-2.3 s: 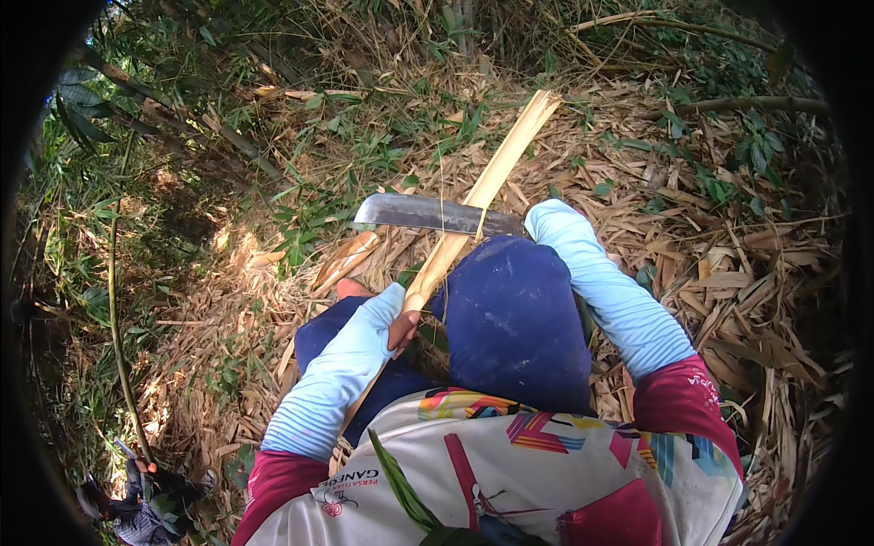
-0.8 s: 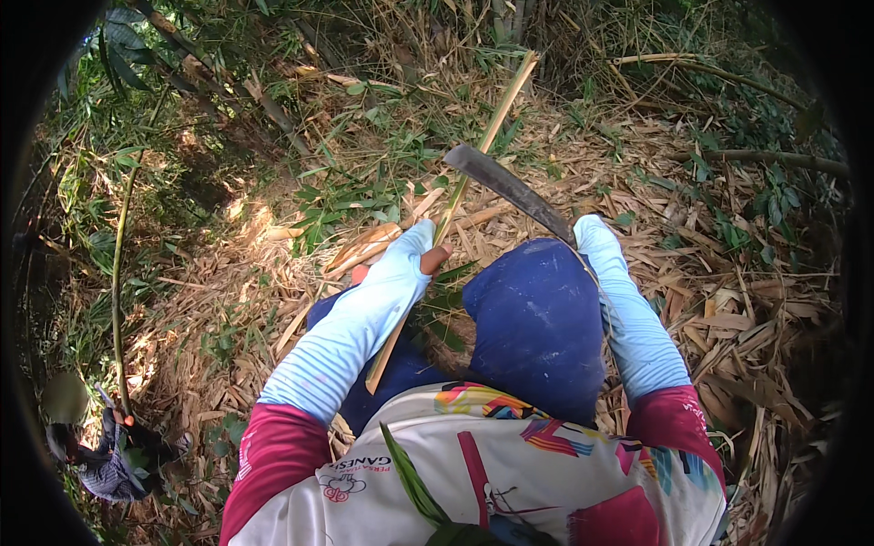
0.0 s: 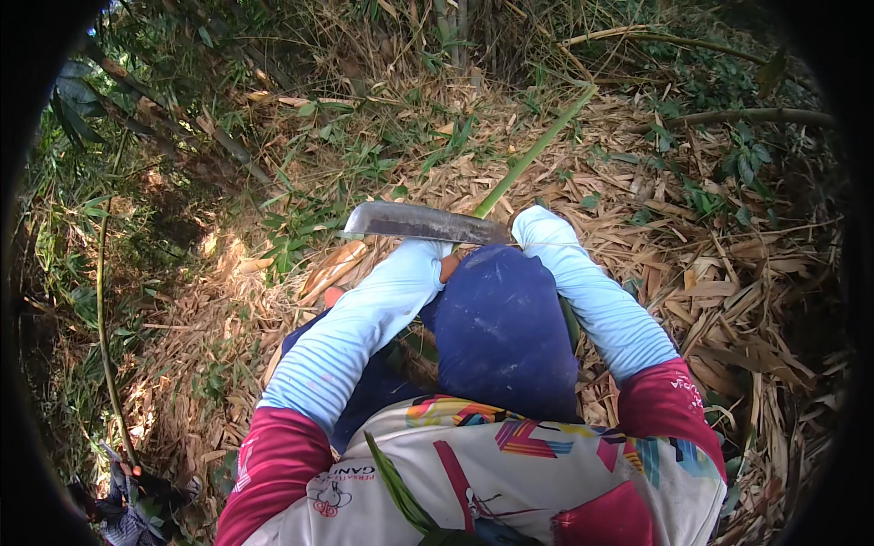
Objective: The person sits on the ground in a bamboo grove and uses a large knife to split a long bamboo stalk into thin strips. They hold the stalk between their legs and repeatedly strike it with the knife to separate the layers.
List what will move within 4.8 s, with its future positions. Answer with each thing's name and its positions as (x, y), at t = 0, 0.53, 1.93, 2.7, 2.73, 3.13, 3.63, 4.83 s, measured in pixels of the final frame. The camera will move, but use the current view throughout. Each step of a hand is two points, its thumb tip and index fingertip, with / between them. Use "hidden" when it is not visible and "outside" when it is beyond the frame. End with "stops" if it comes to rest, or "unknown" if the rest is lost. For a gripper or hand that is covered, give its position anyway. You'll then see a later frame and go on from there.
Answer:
large steel machete: (440, 227) (452, 216) (557, 169) (417, 227) (419, 226) (435, 213) (448, 201) hidden
split bamboo strip: (457, 242) (446, 265) (335, 309) (439, 255) (441, 253) (418, 293) (382, 344) (185, 335)
left hand: (455, 260)/(450, 225) (430, 304)/(426, 263) (333, 351)/(343, 344) (436, 263)/(434, 258) (437, 265)/(435, 258) (402, 316)/(397, 320) (354, 387)/(358, 373) (205, 380)/(203, 319)
right hand: (512, 248)/(514, 237) (516, 234)/(523, 228) (543, 248)/(550, 237) (498, 254)/(502, 240) (499, 254)/(503, 240) (511, 257)/(517, 244) (517, 256)/(523, 247) (575, 273)/(581, 271)

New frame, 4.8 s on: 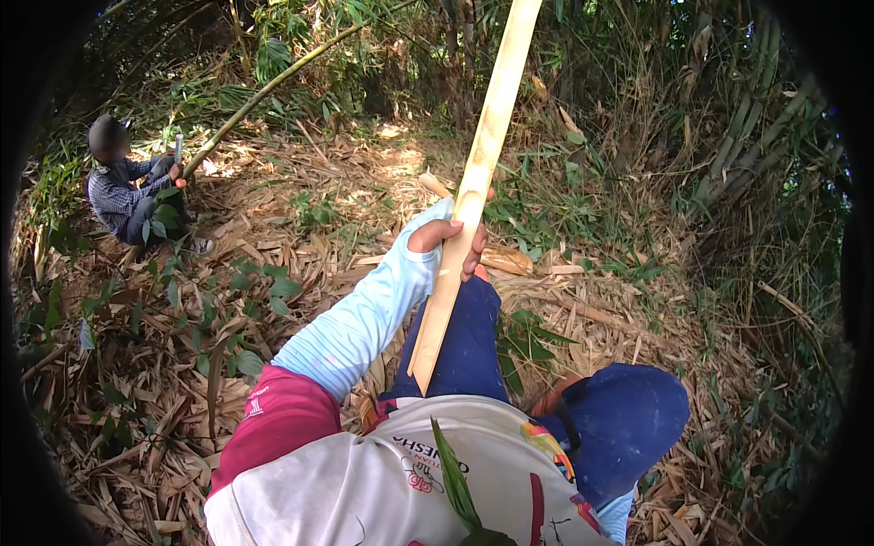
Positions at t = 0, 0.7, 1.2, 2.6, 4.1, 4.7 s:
large steel machete: hidden (744, 283) (673, 202) (686, 215) (704, 234) (630, 293)
split bamboo strip: (475, 184) (480, 150) (491, 111) (575, 125) (610, 156) (610, 308)
left hand: (459, 227)/(488, 192) (466, 197)/(492, 162) (485, 201)/(501, 159) (519, 244)/(538, 219) (680, 122)/(650, 120) (669, 295)/(664, 303)
right hand: (639, 434)/(642, 437) (712, 336)/(724, 329) (657, 310)/(670, 287) (656, 312)/(664, 303) (666, 306)/(681, 295) (667, 343)/(676, 331)

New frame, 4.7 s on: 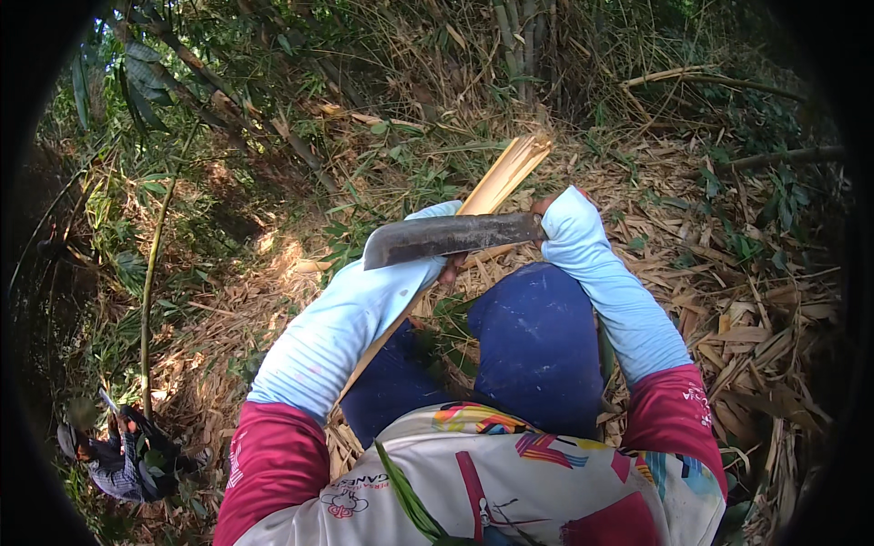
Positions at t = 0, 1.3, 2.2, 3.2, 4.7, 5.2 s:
large steel machete: (462, 235) (490, 274) (497, 263) (485, 264) (473, 270) (472, 274)
split bamboo strip: (423, 280) (472, 298) (455, 290) (445, 286) (447, 290) (453, 284)
left hand: (467, 217)/(477, 224) (521, 233)/(533, 243) (511, 271)/(507, 260) (476, 236)/(485, 250) (487, 228)/(495, 243) (491, 240)/(498, 241)
right hand: (537, 239)/(537, 221) (536, 271)/(531, 244) (542, 265)/(538, 246) (549, 276)/(543, 259) (536, 285)/(530, 266) (525, 279)/(526, 268)

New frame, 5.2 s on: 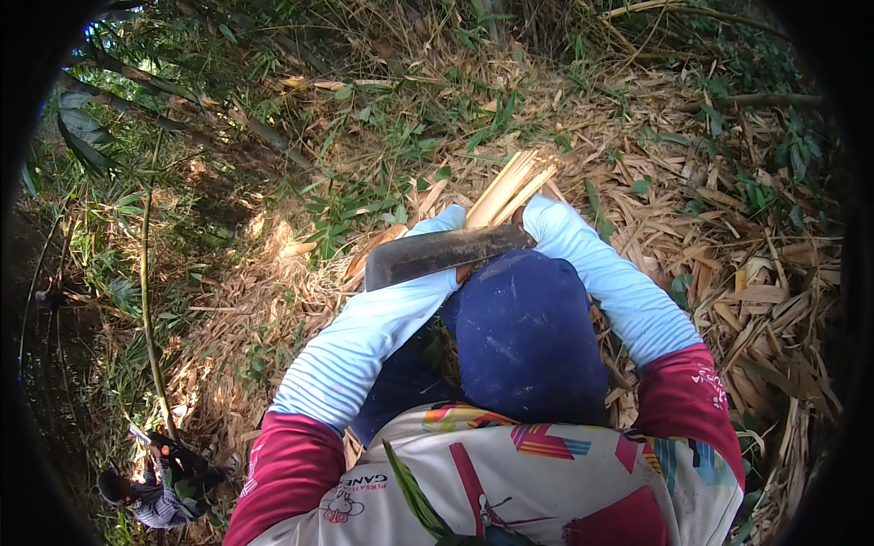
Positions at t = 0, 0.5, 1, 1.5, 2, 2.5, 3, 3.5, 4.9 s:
large steel machete: (453, 250) (458, 256) (458, 259) (455, 262) (453, 259) (447, 250) (458, 255) (462, 257) (468, 223)
split bamboo strip: (427, 280) (424, 290) (408, 300) (409, 303) (413, 307) (432, 305) (416, 298) (387, 314) (406, 309)
left hand: (466, 219)/(474, 217) (478, 256)/(484, 222) (460, 256)/(460, 243) (468, 277)/(458, 249) (466, 273)/(457, 253) (489, 253)/(486, 222) (464, 257)/(471, 246) (435, 285)/(437, 260) (460, 241)/(460, 232)
right hand: (516, 249)/(515, 235) (522, 242)/(517, 225) (525, 259)/(514, 223) (530, 253)/(521, 221) (535, 240)/(529, 223) (519, 241)/(516, 220) (529, 253)/(518, 221) (545, 244)/(537, 223) (545, 242)/(545, 215)

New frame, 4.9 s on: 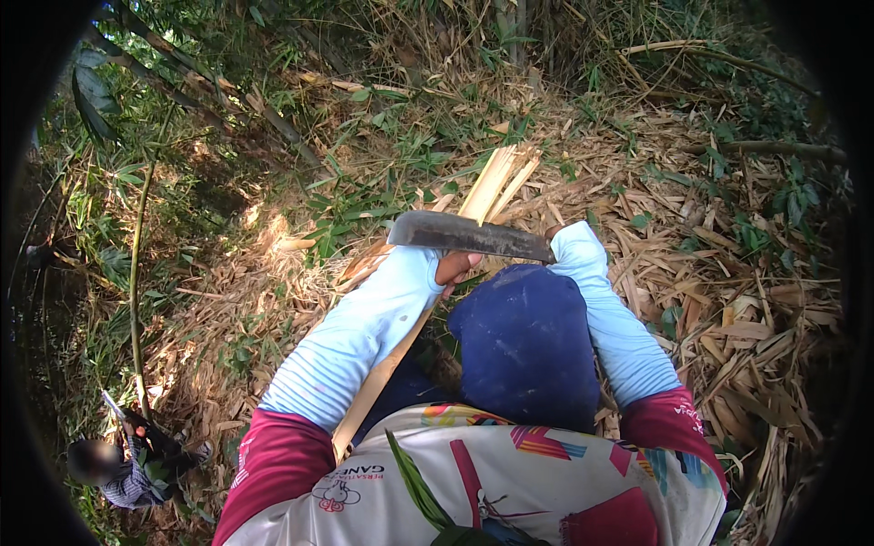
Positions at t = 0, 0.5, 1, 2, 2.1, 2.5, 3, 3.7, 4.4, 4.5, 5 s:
large steel machete: (478, 238) (478, 233) (511, 193) (571, 223) (580, 232) (585, 209) (463, 254) (463, 267) (488, 251) (492, 240) (491, 227)
split bamboo strip: (421, 311) (432, 310) (403, 307) (424, 318) (428, 315) (420, 312) (438, 315) (446, 319) (405, 327) (408, 322) (418, 310)
left hand: (480, 252)/(479, 244) (487, 257)/(482, 243) (450, 247)/(449, 234) (461, 274)/(462, 268) (468, 268)/(474, 262) (439, 258)/(459, 268) (496, 251)/(493, 248) (499, 270)/(500, 261) (431, 286)/(433, 277) (438, 278)/(440, 271) (453, 244)/(464, 251)
right hand: (550, 263)/(552, 238) (543, 271)/(547, 248) (564, 259)/(566, 248) (576, 269)/(580, 263) (582, 283)/(589, 277) (574, 256)/(585, 253) (535, 271)/(530, 247) (543, 268)/(533, 244) (558, 271)/(560, 257) (558, 276)/(559, 258) (541, 274)/(542, 251)

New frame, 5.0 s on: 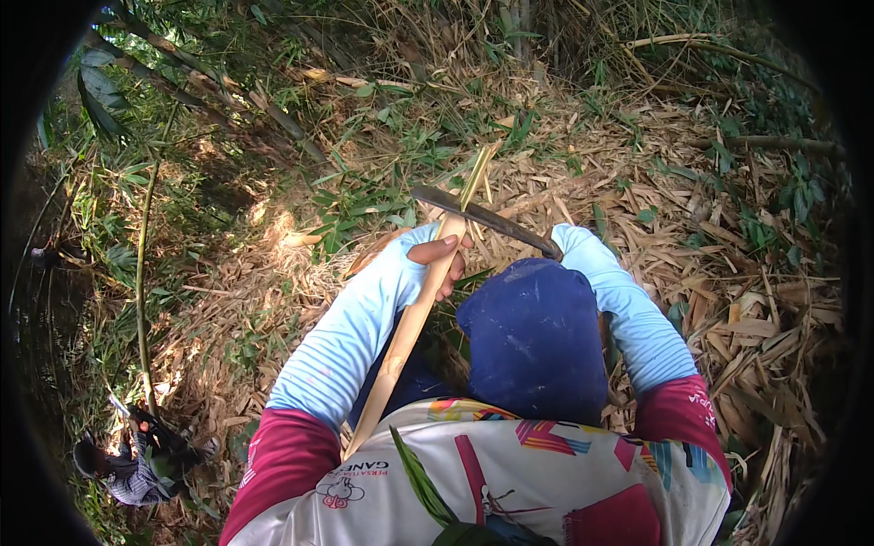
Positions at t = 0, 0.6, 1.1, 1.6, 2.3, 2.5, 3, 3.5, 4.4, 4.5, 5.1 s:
large steel machete: (494, 221) (462, 251) (466, 259) (482, 249) (473, 253) (469, 254) (462, 256) (459, 257) (477, 242) (475, 238) (456, 257)
split bamboo strip: (421, 306) (446, 312) (440, 319) (420, 322) (433, 311) (432, 311) (432, 315) (441, 315) (432, 322) (424, 319) (435, 308)
left hand: (455, 239)/(467, 246) (496, 267)/(499, 259) (496, 269)/(499, 254) (456, 276)/(453, 253) (471, 248)/(481, 259) (473, 252)/(484, 257) (487, 252)/(491, 245) (506, 249)/(507, 232) (472, 268)/(472, 242) (456, 272)/(456, 247) (491, 257)/(488, 237)

